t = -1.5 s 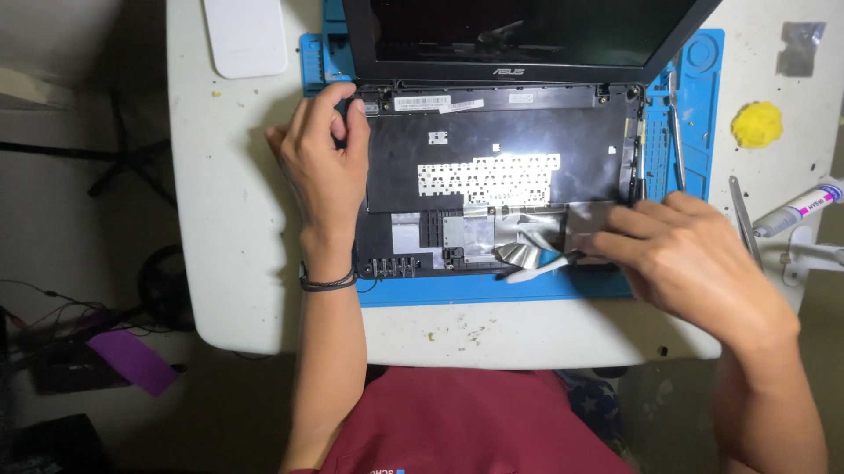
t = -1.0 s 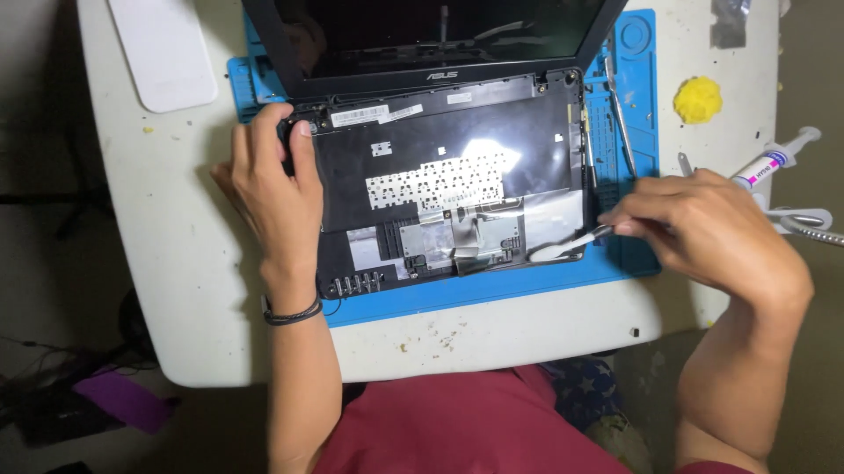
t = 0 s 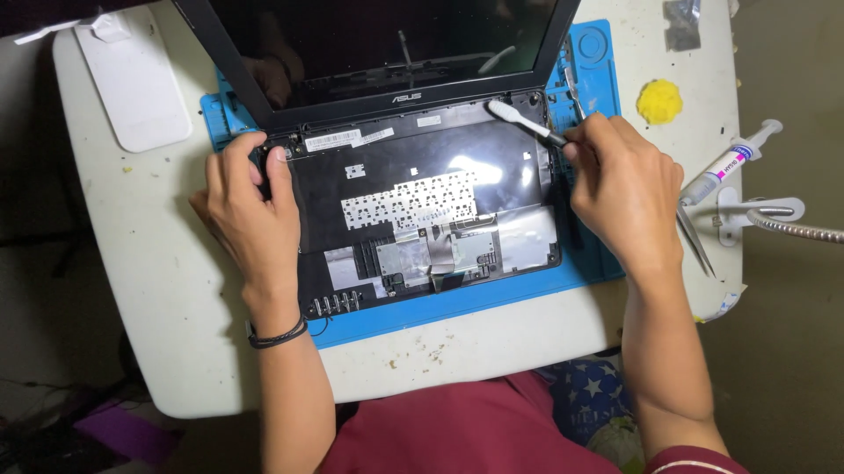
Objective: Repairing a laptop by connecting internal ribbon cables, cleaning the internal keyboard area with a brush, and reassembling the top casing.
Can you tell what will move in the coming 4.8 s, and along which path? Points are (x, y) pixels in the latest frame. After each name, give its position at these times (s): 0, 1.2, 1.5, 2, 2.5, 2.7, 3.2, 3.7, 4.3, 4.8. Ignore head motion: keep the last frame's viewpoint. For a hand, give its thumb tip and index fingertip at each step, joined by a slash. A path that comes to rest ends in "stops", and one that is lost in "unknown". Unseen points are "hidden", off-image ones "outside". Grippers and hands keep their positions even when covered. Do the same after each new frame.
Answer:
white and black toothbrush: (554, 138) (454, 197) (549, 212) (541, 234) (552, 224) (560, 213) (576, 231) (608, 187) (623, 86) (566, 157)
left hand: (275, 150)/(264, 138) (263, 150)/(261, 136) (263, 151)/(268, 137) (257, 151)/(259, 140) (258, 154)/(262, 140) (255, 154)/(258, 140) (438, 190)/(421, 155) (434, 191)/(419, 157) (432, 192)/(419, 159) (260, 178)/(227, 158)
right hand: (572, 144)/(572, 146) (473, 203)/(473, 201) (576, 225)/(572, 227) (563, 238)/(562, 240) (574, 215)/(573, 225) (581, 196)/(586, 209) (582, 206)/(596, 219) (633, 158)/(632, 169) (658, 55)/(667, 78) (581, 167)/(589, 155)

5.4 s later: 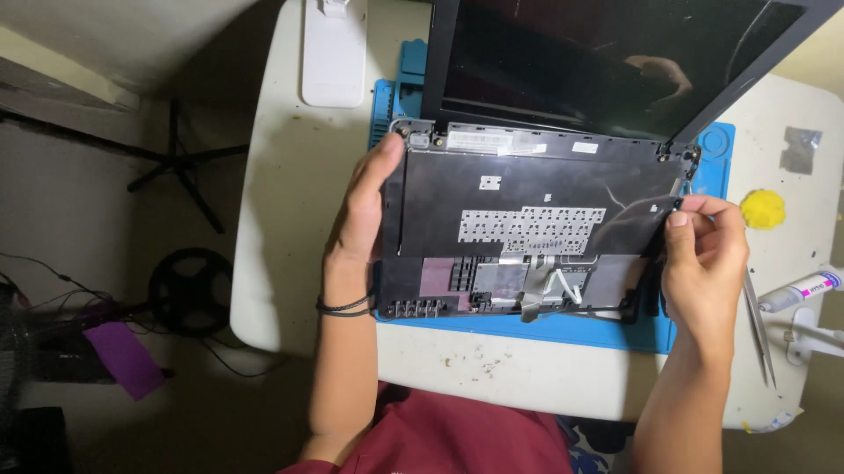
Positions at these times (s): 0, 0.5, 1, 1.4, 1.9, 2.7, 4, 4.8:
black laptop keyboard top casing: (527, 221) (474, 238) (420, 201) (448, 252) (571, 274) (613, 268) (588, 340) (584, 360)
left hand: (393, 149)/(398, 129) (458, 143)/(502, 161) (408, 127)/(439, 132) (383, 139)/(406, 130) (429, 163)/(404, 161) (445, 235)/(432, 229) (396, 333)/(393, 304) (479, 384)/(486, 338)
right hand: (681, 214)/(685, 208) (620, 128)/(612, 118) (552, 223)/(568, 180) (557, 226)/(547, 182) (636, 206)/(562, 226) (829, 246)/(779, 312) (740, 314)/(740, 366) (727, 345)/(727, 374)

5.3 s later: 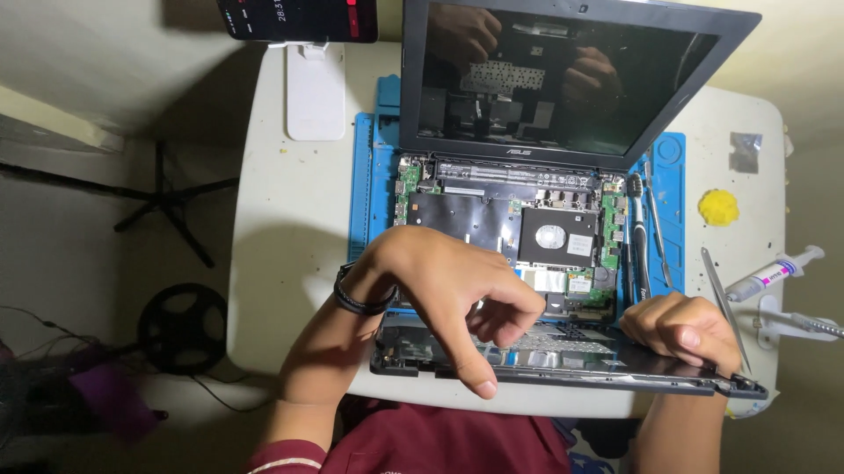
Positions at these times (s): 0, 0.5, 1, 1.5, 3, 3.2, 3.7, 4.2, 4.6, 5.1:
black laptop keyboard top casing: (561, 355) (557, 354) (552, 347) (555, 371) (554, 371) (554, 371) (551, 375) stops
left hand: (482, 390)/(493, 340) (488, 394)/(482, 320) (483, 386)/(483, 312) (483, 416)/(491, 336) (490, 418)/(502, 316) (489, 417)/(501, 313) (490, 422)/(500, 318) (489, 425)/(501, 321) (491, 426)/(502, 325) (491, 431)/(498, 331)
right hand: (681, 332)/(695, 361) (552, 304)/(557, 304) (506, 290)/(514, 282) (508, 292)/(511, 282) (522, 297)/(514, 308) (522, 308)/(529, 306) (524, 319)/(524, 318) (520, 322)/(526, 322) (520, 314)/(525, 322) (512, 307)/(534, 323)

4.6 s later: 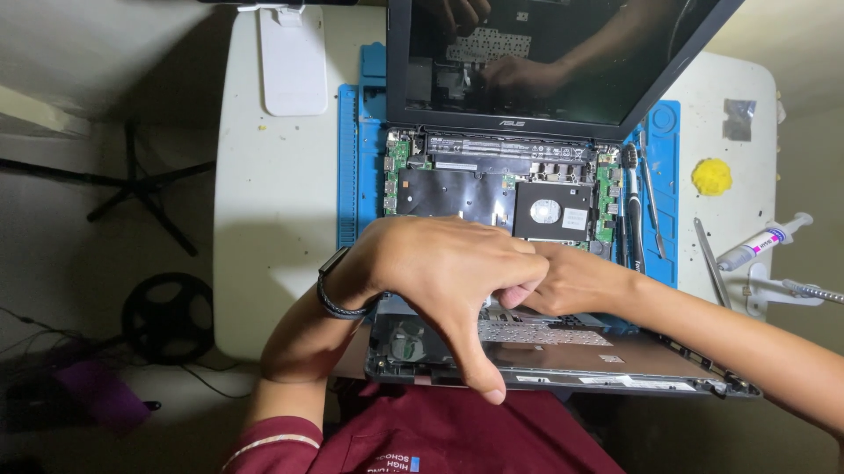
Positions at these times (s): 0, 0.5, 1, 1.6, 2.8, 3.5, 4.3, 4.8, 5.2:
right hand: (515, 287)/(520, 295) (507, 280)/(529, 295) (502, 287)/(524, 295) (506, 285)/(526, 295) (513, 293)/(535, 301) (516, 288)/(539, 298) (518, 286)/(542, 297) (512, 276)/(539, 287) (512, 268)/(542, 280)

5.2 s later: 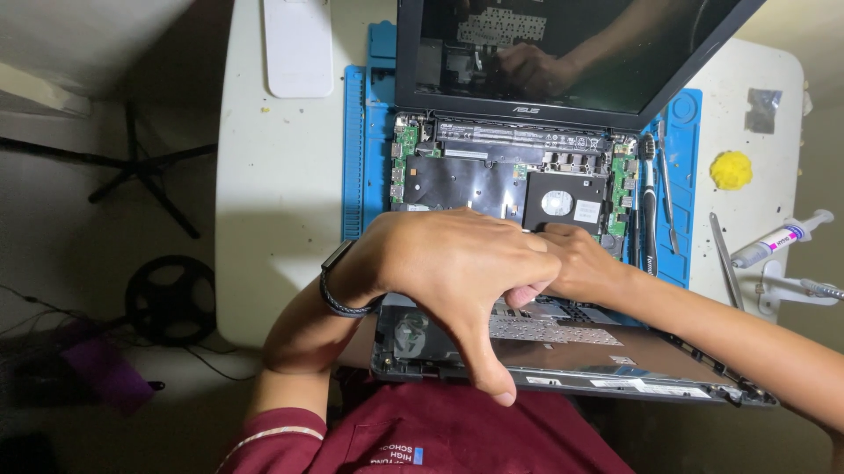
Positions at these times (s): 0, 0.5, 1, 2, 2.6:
left hand: (502, 402)/(506, 300) (520, 392)/(538, 319) (526, 383)/(539, 306) (520, 386)/(565, 253) (520, 389)/(555, 258)
right hand: (521, 260)/(551, 273) (522, 254)/(549, 260) (516, 266)/(531, 261) (511, 270)/(514, 255) (516, 265)/(521, 277)

